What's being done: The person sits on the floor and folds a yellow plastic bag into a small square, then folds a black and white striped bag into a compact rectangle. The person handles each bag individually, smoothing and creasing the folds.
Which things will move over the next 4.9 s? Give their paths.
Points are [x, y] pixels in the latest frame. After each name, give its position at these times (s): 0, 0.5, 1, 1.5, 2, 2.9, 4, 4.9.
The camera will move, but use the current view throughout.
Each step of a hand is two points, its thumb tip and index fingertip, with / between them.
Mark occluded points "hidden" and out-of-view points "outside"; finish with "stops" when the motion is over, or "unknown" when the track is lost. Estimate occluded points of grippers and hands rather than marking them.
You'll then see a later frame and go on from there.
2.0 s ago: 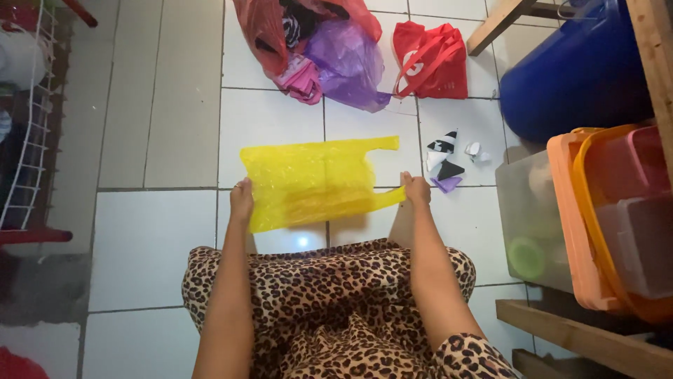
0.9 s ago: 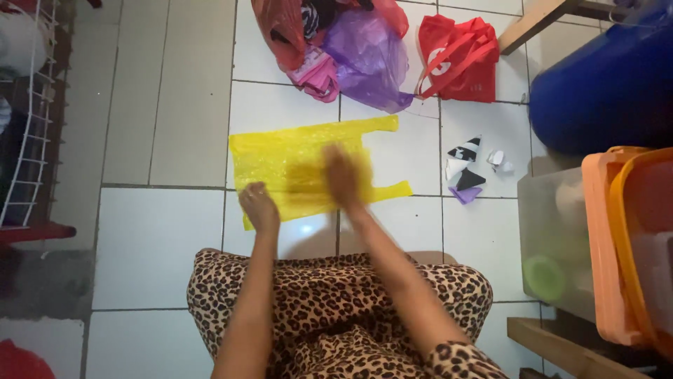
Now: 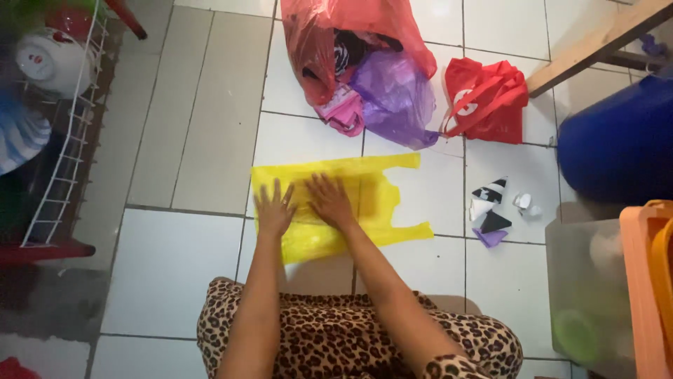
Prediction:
yellow plastic bag: [328, 206] [331, 202] [335, 218] [355, 198] [347, 227] [353, 229] [355, 226] [361, 215]
left hand: [294, 200]/[291, 179] [297, 203]/[292, 183] [276, 216]/[270, 218] [261, 179]/[259, 183] [273, 246]/[272, 245] [312, 243]/[307, 222] [311, 235]/[311, 227] [282, 217]/[270, 207]
right hand: [312, 198]/[311, 176] [398, 176]/[405, 164] [390, 195]/[395, 193] [448, 180]/[452, 165] [401, 235]/[403, 238] [397, 233]/[412, 218] [403, 246]/[395, 235] [409, 204]/[411, 205]

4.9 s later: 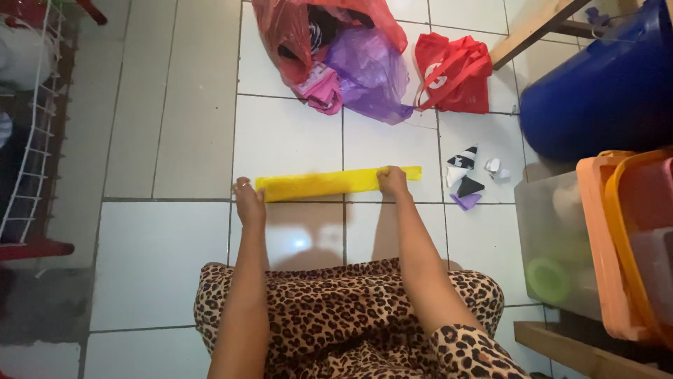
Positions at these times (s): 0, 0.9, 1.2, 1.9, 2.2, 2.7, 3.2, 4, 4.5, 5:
yellow plastic bag: [334, 183] [340, 181] [338, 182] [353, 201] [343, 209] [294, 162] [299, 204] [292, 205] [295, 209] [287, 226]
left hand: [260, 188]/[248, 180] [281, 206]/[279, 182] [291, 204]/[283, 181] [305, 226]/[300, 220] [321, 243]/[319, 211] [309, 232]/[292, 200] [307, 262]/[316, 237] [322, 247]/[324, 223] [319, 242]/[311, 215] [313, 225]/[316, 205]
right hand: [378, 172]/[381, 173] [274, 204]/[276, 178] [361, 182]/[380, 167] [392, 186]/[410, 182] [374, 176]/[378, 170] [326, 203]/[322, 179] [331, 247]/[327, 242] [324, 236]/[328, 227] [332, 253]/[321, 243] [330, 262]/[318, 261]

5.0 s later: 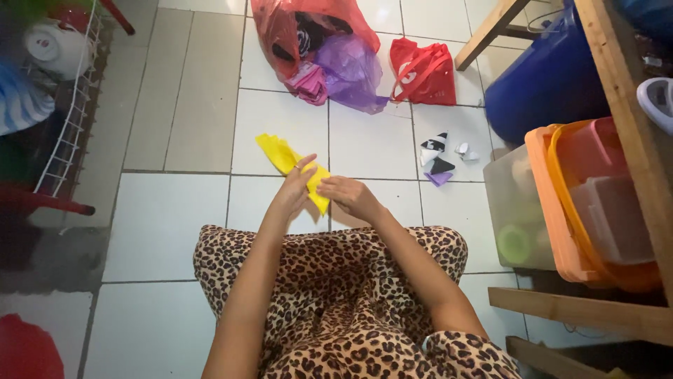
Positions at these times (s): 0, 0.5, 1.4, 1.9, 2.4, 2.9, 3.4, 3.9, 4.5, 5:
yellow plastic bag: [293, 166] [317, 125] [320, 148] [319, 145] [316, 138] [303, 138] [310, 134] [317, 141] [305, 143] [310, 169]
left hand: [314, 169]/[317, 157] [325, 157]/[333, 138] [319, 146]/[320, 130] [313, 142]/[323, 131] [314, 140]/[321, 124] [300, 141]/[300, 122] [321, 152]/[322, 133] [319, 143]/[321, 132] [308, 142]/[311, 128] [303, 162]/[301, 146]
right hand: [329, 194]/[319, 190] [336, 175]/[335, 166] [328, 176]/[325, 168] [336, 171]/[331, 163] [340, 163]/[345, 159] [320, 173]/[311, 160] [335, 153]/[338, 143] [338, 157]/[341, 159] [331, 177]/[336, 141] [332, 198]/[323, 189]

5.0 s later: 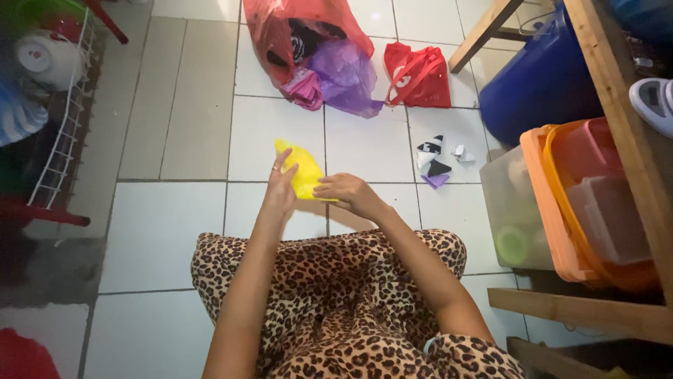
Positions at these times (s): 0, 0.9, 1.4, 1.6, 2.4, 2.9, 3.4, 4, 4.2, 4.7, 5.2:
yellow plastic bag: [304, 173] [306, 114] [320, 134] [320, 133] [317, 150] [307, 123] [304, 123] [303, 122] [312, 131] [304, 127] [304, 130]
left hand: [296, 165]/[294, 149] [318, 174]/[316, 127] [310, 178]/[320, 134] [311, 180]/[322, 132] [297, 143]/[298, 119] [310, 144]/[325, 135] [318, 153]/[320, 132] [311, 148]/[316, 133] [321, 155]/[322, 136] [312, 152]/[309, 131] [304, 144]/[310, 136]
right hand: [326, 201]/[317, 192] [333, 171]/[338, 144] [342, 182]/[326, 173] [340, 177]/[326, 169] [331, 178]/[319, 164] [334, 189]/[325, 180] [321, 172]/[330, 158] [331, 165]/[335, 157] [336, 157]/[341, 149] [336, 177]/[331, 158] [334, 180]/[326, 165]

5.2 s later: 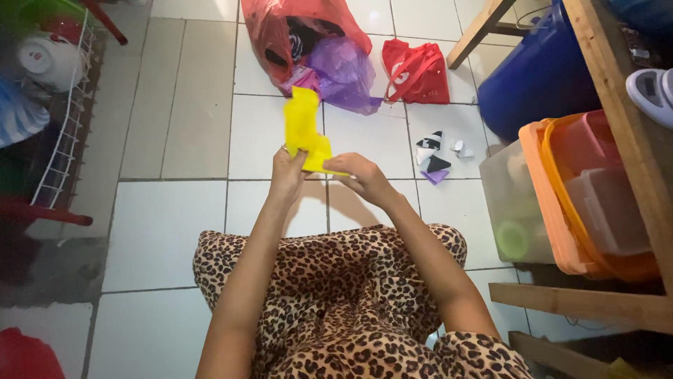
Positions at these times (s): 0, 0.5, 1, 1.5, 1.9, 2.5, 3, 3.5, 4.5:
yellow plastic bag: [305, 132] [322, 135] [326, 140] [339, 148] [333, 171] [322, 148] [310, 141] [308, 144] [320, 144]
left hand: [305, 145]/[311, 137] [318, 152]/[320, 143] [314, 149]/[323, 145] [330, 163]/[330, 150] [329, 166]/[331, 155] [324, 155]/[325, 147] [313, 143]/[307, 132] [313, 150]/[303, 132] [326, 159]/[324, 141]
right hand: [335, 181]/[327, 165] [336, 157]/[336, 150] [337, 175]/[330, 170] [339, 159]/[346, 149] [335, 164]/[330, 153] [334, 145]/[328, 140] [329, 156]/[330, 145] [332, 169]/[337, 145] [340, 152]/[344, 139]

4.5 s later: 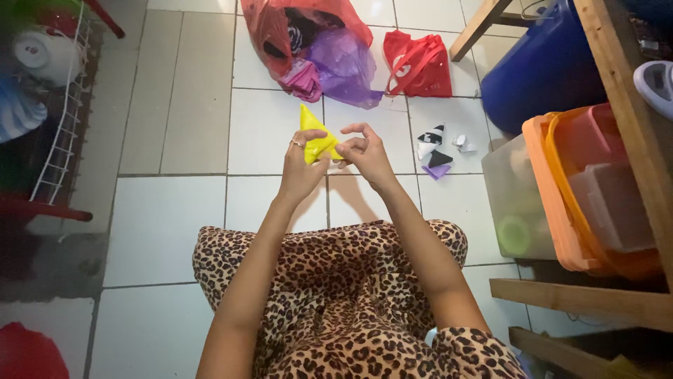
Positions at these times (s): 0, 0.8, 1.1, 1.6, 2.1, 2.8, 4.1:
yellow plastic bag: [318, 138] [327, 153] [318, 175] [312, 172] [308, 172] [311, 168] [319, 161]
left hand: [324, 154]/[322, 136] [316, 152]/[323, 129] [311, 153]/[324, 150] [300, 145]/[307, 148] [293, 146]/[301, 150] [293, 140]/[305, 144] [311, 141]/[319, 145]
right hand: [339, 146]/[343, 132] [341, 158]/[335, 155] [332, 176]/[329, 169] [329, 190]/[321, 180] [321, 177]/[318, 172] [324, 177]/[328, 176] [328, 170]/[320, 154]

